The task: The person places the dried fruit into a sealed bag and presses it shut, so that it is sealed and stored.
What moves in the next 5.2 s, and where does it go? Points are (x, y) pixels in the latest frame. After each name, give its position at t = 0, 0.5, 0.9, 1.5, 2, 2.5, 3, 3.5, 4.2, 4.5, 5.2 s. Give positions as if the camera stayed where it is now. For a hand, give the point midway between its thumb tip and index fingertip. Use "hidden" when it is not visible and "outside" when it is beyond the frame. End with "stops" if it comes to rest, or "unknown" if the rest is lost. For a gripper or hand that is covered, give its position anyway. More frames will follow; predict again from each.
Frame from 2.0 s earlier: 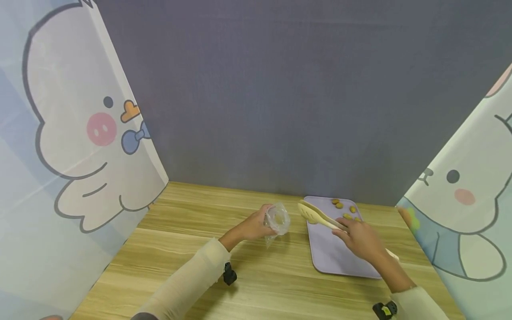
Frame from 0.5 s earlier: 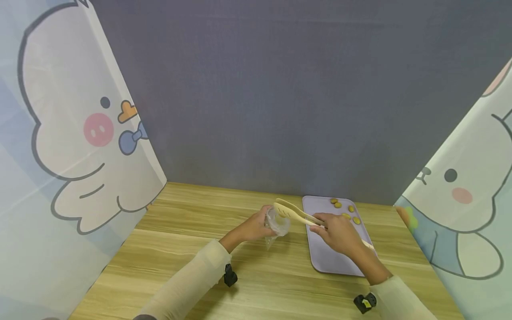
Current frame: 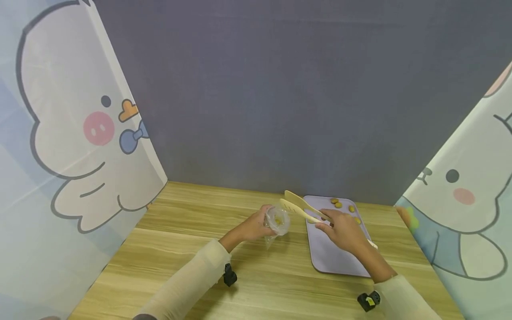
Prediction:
cream-yellow tongs: (315, 219) (325, 219) (329, 221) (333, 225) (335, 227) (335, 228) (336, 229) (336, 229) (337, 225) (335, 223) (331, 218)
yellow-brown dried fruit: (312, 221) (312, 221) (312, 221) (312, 221) (312, 221) (313, 220) (313, 219) (313, 218) (313, 211) (311, 208) (304, 203)
right hand: (320, 222) (329, 224) (335, 227) (340, 232) (341, 235) (341, 237) (341, 238) (342, 238) (343, 231) (342, 228) (336, 223)

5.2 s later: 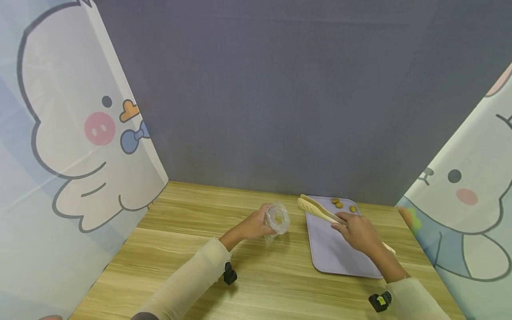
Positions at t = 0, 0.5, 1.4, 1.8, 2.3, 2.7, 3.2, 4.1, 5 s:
cream-yellow tongs: (331, 219) (326, 216) (313, 221) (312, 221) (320, 219) (330, 219) (342, 217) (362, 223) (365, 227)
yellow-brown dried fruit: (304, 204) (298, 201) (284, 209) hidden hidden hidden hidden hidden hidden
right hand: (337, 224) (331, 223) (318, 227) (317, 225) (325, 224) (336, 223) (349, 222) (370, 228) (375, 235)

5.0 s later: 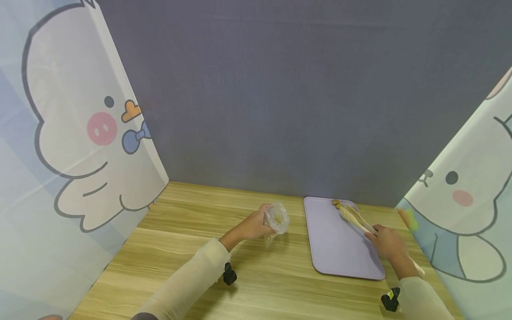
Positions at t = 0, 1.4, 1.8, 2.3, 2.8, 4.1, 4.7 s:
cream-yellow tongs: (366, 228) (366, 228) (363, 226) (359, 225) (354, 225) (334, 223) (323, 221)
yellow-brown dried fruit: (346, 216) (345, 214) (341, 211) (337, 209) (330, 209) (306, 206) (292, 205)
right hand: (375, 235) (375, 234) (370, 234) (366, 233) (360, 231) (339, 229) (325, 228)

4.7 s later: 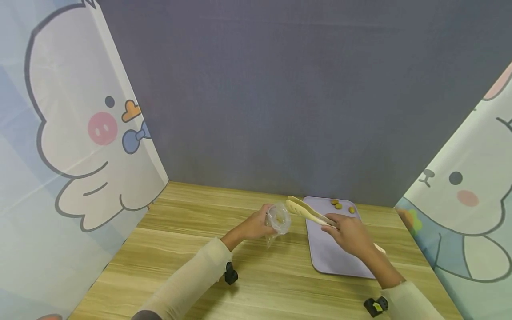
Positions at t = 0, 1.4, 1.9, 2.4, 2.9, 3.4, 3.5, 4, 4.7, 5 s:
cream-yellow tongs: (322, 220) (326, 222) (339, 220) (351, 220) (363, 222) (371, 226) (370, 227) (372, 229) stops
right hand: (325, 227) (330, 226) (346, 225) (358, 226) (370, 229) (379, 234) (380, 236) (382, 239) stops

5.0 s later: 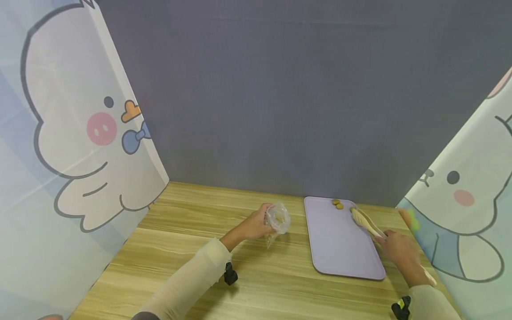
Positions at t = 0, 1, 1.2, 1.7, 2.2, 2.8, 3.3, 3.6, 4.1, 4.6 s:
cream-yellow tongs: (375, 231) (368, 227) (365, 226) (359, 222) (348, 220) (335, 219) (327, 220) (320, 222) (314, 223) (317, 220)
yellow-brown dried fruit: (358, 219) (348, 213) (345, 210) (336, 206) (324, 204) (308, 201) (298, 203) (291, 205) (285, 208) hidden
right hand: (387, 242) (377, 234) (374, 234) (365, 231) (355, 227) (341, 225) (329, 226) (323, 230) (316, 230) (321, 225)

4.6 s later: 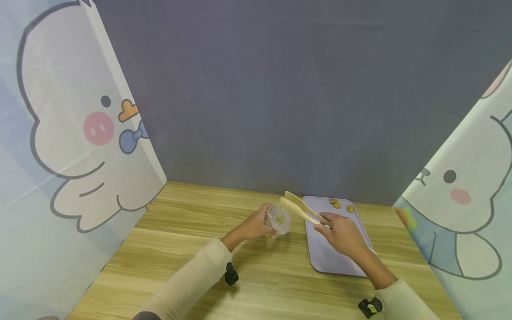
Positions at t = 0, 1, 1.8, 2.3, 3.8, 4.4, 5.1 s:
cream-yellow tongs: (315, 219) (348, 210) (361, 213) (361, 215) (362, 219) (358, 217) (350, 217)
yellow-brown dried fruit: (350, 209) (350, 209) (350, 209) (350, 209) (350, 207) (343, 202) (331, 199)
right hand: (319, 224) (355, 216) (370, 220) (371, 227) (373, 229) (368, 226) (357, 224)

